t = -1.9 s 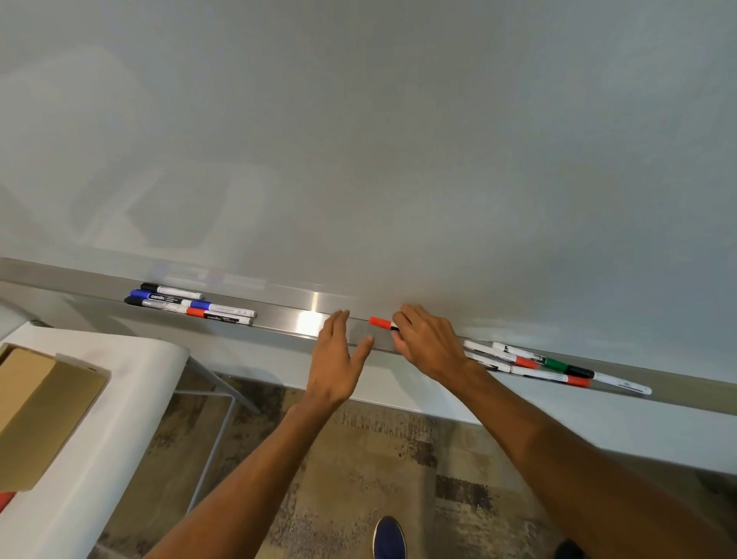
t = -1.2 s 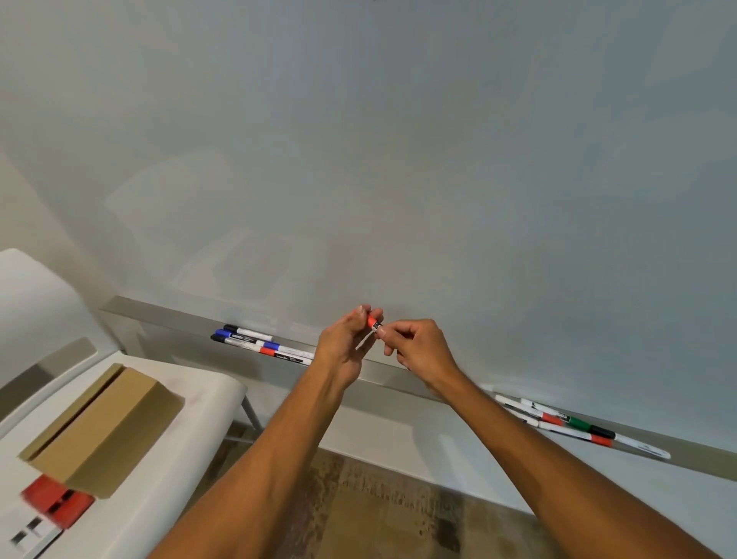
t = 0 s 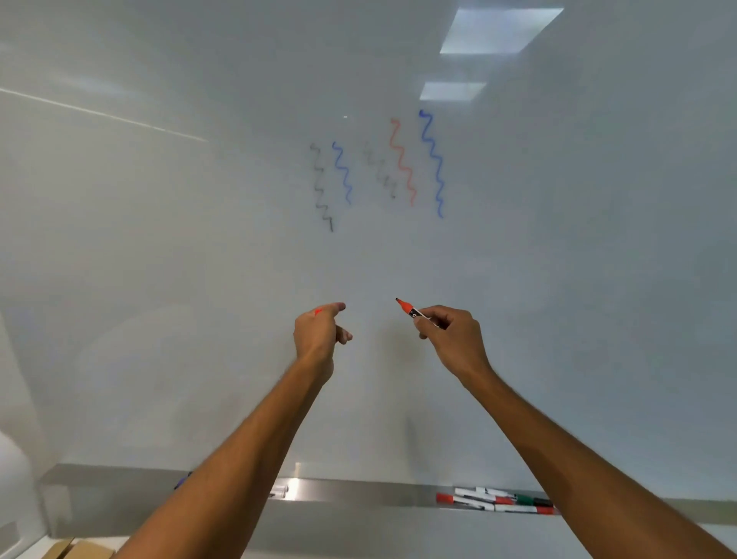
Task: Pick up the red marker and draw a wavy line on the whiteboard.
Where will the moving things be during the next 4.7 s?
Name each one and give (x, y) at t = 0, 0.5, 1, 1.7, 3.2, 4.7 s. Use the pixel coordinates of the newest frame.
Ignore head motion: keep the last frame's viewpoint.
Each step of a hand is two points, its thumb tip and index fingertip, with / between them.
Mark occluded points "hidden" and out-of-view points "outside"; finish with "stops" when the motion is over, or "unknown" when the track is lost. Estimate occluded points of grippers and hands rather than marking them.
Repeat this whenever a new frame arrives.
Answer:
red whiteboard marker: (419, 315) (474, 217) (484, 153) (484, 123) (487, 183) (455, 244)
left hand: (333, 315)/(343, 309) (403, 255)/(395, 200) (411, 263)/(406, 213) (409, 253)/(407, 212) (410, 249)/(408, 211) (387, 234)/(401, 243)
right hand: (419, 319)/(413, 322) (474, 223)/(468, 219) (483, 151)/(487, 148) (476, 126)/(479, 113) (479, 185)/(481, 181) (450, 245)/(450, 241)

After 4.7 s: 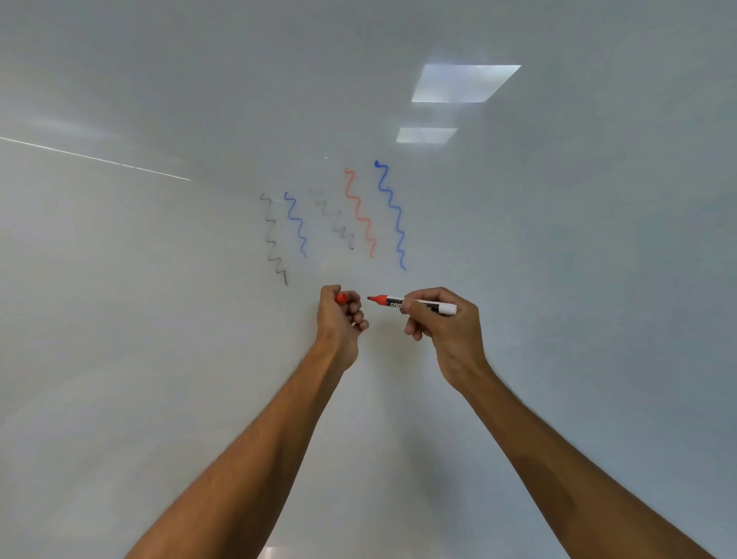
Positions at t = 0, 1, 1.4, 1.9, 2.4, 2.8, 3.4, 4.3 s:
red whiteboard marker: (412, 304) (394, 302) (391, 299) (398, 306) (425, 339) (522, 429) outside outside
left hand: (342, 290)/(356, 301) (350, 282)/(365, 306) (353, 282)/(357, 302) (364, 294)/(362, 306) (394, 320)/(395, 325) (498, 402)/(491, 406) outside outside
right hand: (407, 306)/(408, 302) (388, 305)/(394, 295) (407, 296)/(409, 300) (410, 296)/(418, 310) (450, 343)/(447, 346) (535, 456)/(539, 453) outside outside

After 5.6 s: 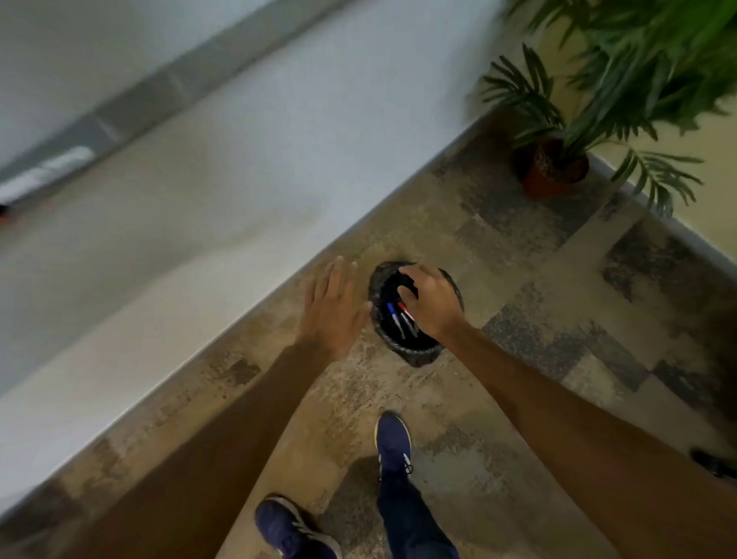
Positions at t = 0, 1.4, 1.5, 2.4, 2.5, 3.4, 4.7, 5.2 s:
left hand: (363, 299)/(348, 262) outside outside outside outside unknown
right hand: (399, 285)/(400, 270) outside outside outside outside unknown

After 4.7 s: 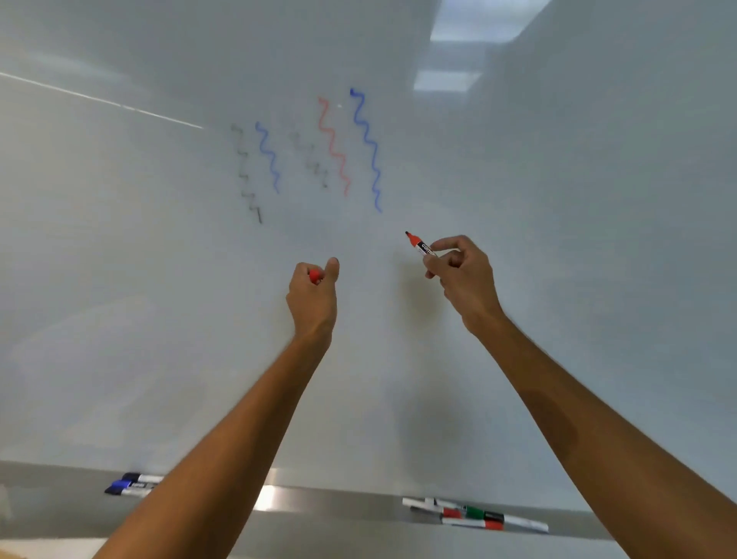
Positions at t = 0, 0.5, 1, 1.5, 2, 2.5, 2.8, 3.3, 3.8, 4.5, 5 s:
red whiteboard marker: (426, 249) (444, 132) (423, 102) (427, 136) (420, 194) (424, 216) (429, 232) (439, 237) (385, 258) (377, 263) (395, 270)
left hand: (329, 261)/(326, 279) (342, 217)/(347, 229) (362, 251)/(361, 224) (361, 258)/(359, 233) (369, 253)/(363, 218) (369, 253)/(363, 216) (369, 253)/(364, 217) (367, 239)/(360, 214) (320, 226)/(360, 232) (345, 226)/(377, 236) (353, 245)/(368, 261)
right hand: (430, 258)/(432, 252) (433, 124)/(439, 125) (416, 97)/(424, 103) (420, 132)/(427, 138) (412, 190)/(419, 193) (419, 215)/(425, 216) (424, 231)/(429, 233) (428, 237)/(431, 231) (393, 259)/(385, 253) (385, 265)/(379, 254) (406, 274)/(398, 267)

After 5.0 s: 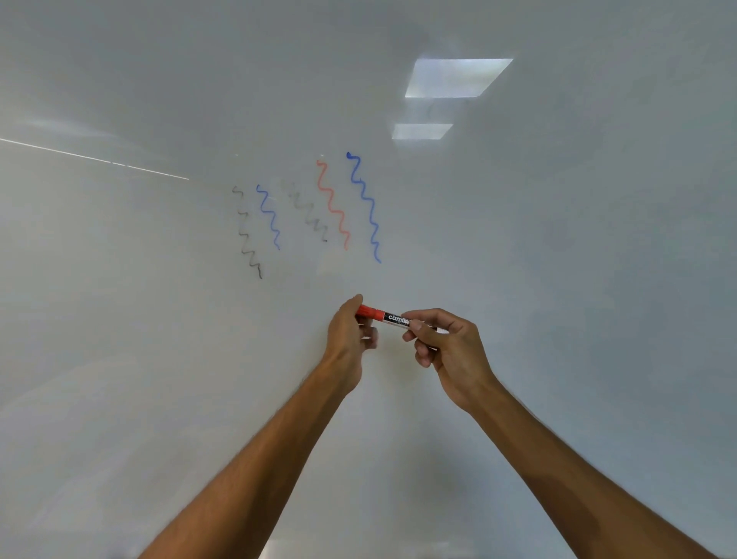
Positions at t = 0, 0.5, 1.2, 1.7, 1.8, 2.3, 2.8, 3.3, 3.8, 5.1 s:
red whiteboard marker: (398, 320) (422, 328) (488, 418) (632, 557) outside outside outside outside outside hidden
left hand: (358, 299)/(373, 315) (387, 314)/(384, 331) (458, 384)/(455, 395) (595, 523)/(585, 514) outside/(616, 558) outside outside outside outside outside
right hand: (413, 326)/(405, 320) (440, 331)/(431, 331) (505, 437)/(503, 431) outside outside outside outside outside outside outside

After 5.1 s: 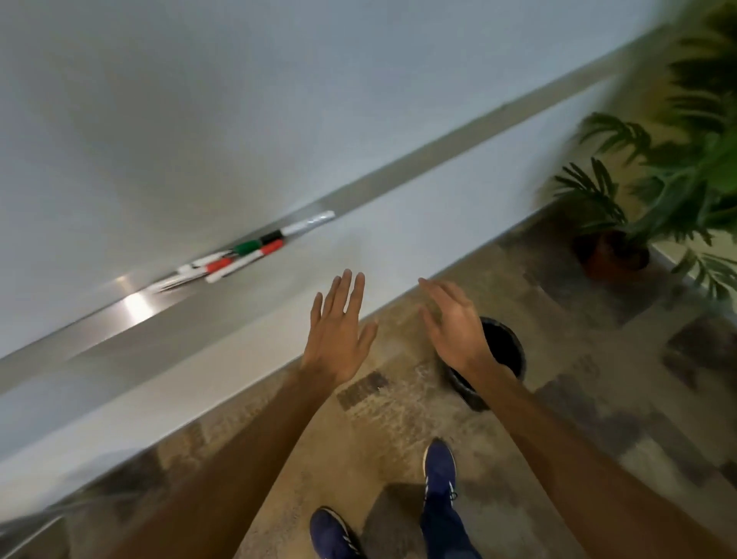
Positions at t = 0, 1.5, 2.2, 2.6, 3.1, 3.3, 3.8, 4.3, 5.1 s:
red whiteboard marker: (193, 274) (164, 286) (103, 286) (55, 286) outside outside outside outside hidden
left hand: (368, 315)/(351, 274) (97, 311)/(65, 281) (69, 308)/(37, 282) outside outside outside outside unknown
right hand: (421, 306)/(421, 281) (151, 285)/(133, 277) (124, 310)/(82, 287) outside outside outside outside unknown

